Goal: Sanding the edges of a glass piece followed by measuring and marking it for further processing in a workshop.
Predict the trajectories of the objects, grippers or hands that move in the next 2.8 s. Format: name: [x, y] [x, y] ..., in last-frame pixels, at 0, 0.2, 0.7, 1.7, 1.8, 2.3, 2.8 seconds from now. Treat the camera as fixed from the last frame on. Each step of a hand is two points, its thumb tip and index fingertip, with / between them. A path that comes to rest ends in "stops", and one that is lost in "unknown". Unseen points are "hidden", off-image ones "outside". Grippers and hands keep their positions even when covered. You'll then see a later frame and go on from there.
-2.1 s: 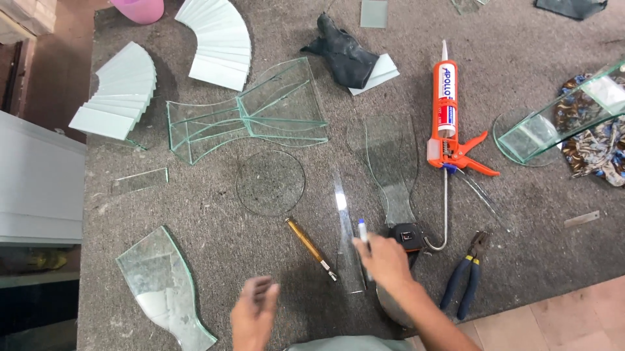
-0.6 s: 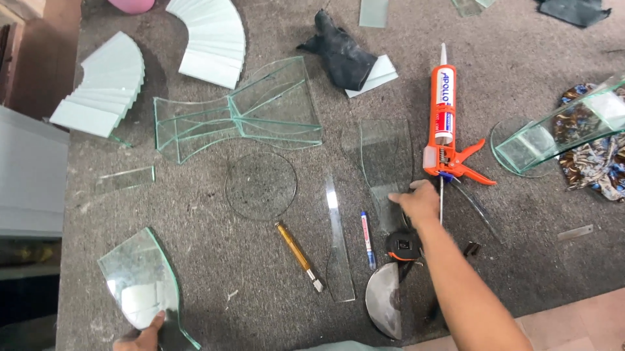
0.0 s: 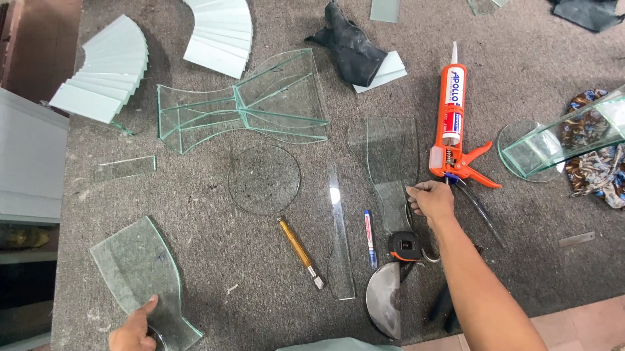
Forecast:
vase-shaped flat glass piece: [145, 283] [147, 284] [150, 286] [118, 280] [117, 281] [123, 277] [123, 277]
left hand: [153, 295]/[136, 332] [157, 300]/[152, 309] [149, 303]/[143, 310] [93, 305]/[82, 315] [80, 305]/[68, 310] [127, 347]/[77, 341] [119, 348]/[89, 342]
right hand: [408, 189]/[410, 193] [406, 189]/[410, 191] [388, 213]/[393, 208] [216, 332]/[220, 324] [217, 328]/[220, 325] [225, 309]/[228, 316] [219, 310]/[222, 319]

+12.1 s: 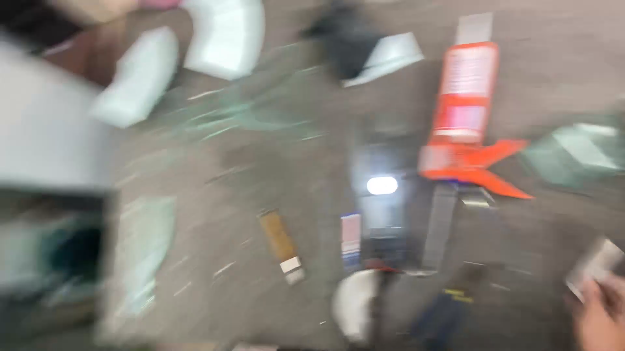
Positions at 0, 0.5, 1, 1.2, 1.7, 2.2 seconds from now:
flat metal blade: [596, 265] [284, 287] [252, 273] [250, 280] stops
right hand: [574, 283]/[575, 272] [295, 307]/[293, 293] [259, 294]/[264, 280] [255, 306]/[261, 294] [246, 304]/[251, 300] [249, 304]/[254, 298]

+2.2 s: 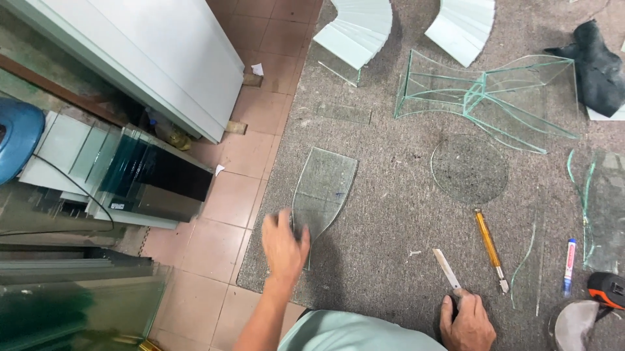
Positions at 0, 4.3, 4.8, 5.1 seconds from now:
orange and black tape measure: [606, 290] hidden [378, 279] [325, 283]
left hand: [306, 223]/[295, 217] [390, 320]/[382, 308] [339, 267]/[345, 260] [309, 268]/[310, 263]

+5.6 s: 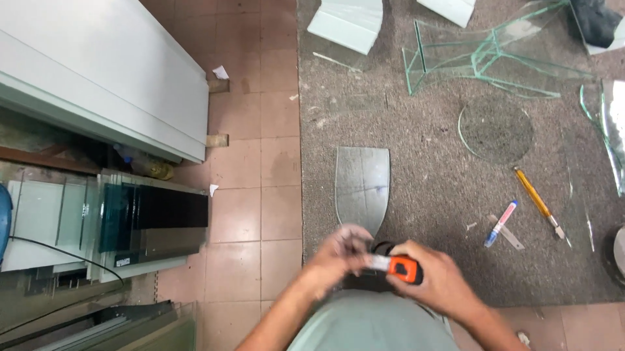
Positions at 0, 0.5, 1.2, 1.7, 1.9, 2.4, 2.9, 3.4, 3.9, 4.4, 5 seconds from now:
orange and black tape measure: [405, 269] [471, 210] [471, 179] [470, 161] [468, 165] [437, 283] [435, 282] [457, 288] [437, 283] [395, 269] [414, 271]
blue marker cap: [491, 239] [491, 239] [491, 239] [491, 239] [491, 239] [491, 239] [491, 239] [491, 239] [491, 239] [491, 239] [477, 243]
left hand: [366, 260]/[365, 237] [312, 212]/[312, 205] [320, 168]/[325, 157] [331, 160]/[331, 137] [334, 161]/[332, 139] [331, 228]/[328, 216] [342, 228]/[333, 220] [335, 233]/[334, 222] [343, 253]/[343, 245] [388, 268]/[380, 263] [436, 279]/[407, 266]
right hand: [392, 279]/[394, 259] [459, 216]/[460, 201] [460, 185]/[463, 170] [460, 166]/[461, 150] [458, 170]/[459, 155] [424, 281]/[430, 272] [423, 282]/[427, 277] [445, 291]/[448, 275] [423, 287]/[426, 272] [389, 278]/[389, 255] [488, 220]/[513, 218]

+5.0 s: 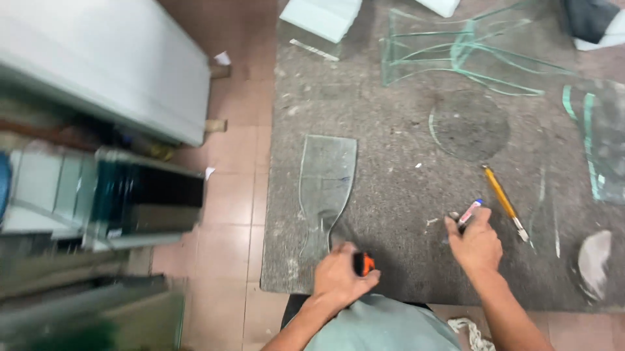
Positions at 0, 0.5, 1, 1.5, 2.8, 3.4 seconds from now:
white marker pen with blue end: [468, 214] [437, 227] [428, 228] [490, 194] [373, 265] [365, 117]
orange and black tape measure: [362, 263] [393, 248] hidden hidden [353, 295] [295, 312]
blue marker cap: [435, 240] [418, 244] hidden hidden [422, 223] [422, 223]
left hand: [379, 272]/[358, 257] [414, 253]/[395, 244] [420, 251]/[415, 272] [425, 214]/[412, 217] [359, 303]/[336, 265] [304, 297]/[302, 312]
right hand: [449, 220]/[475, 219] [428, 234]/[423, 232] [426, 235]/[421, 242] [469, 188]/[467, 190] [365, 283]/[371, 275] [353, 135]/[356, 125]

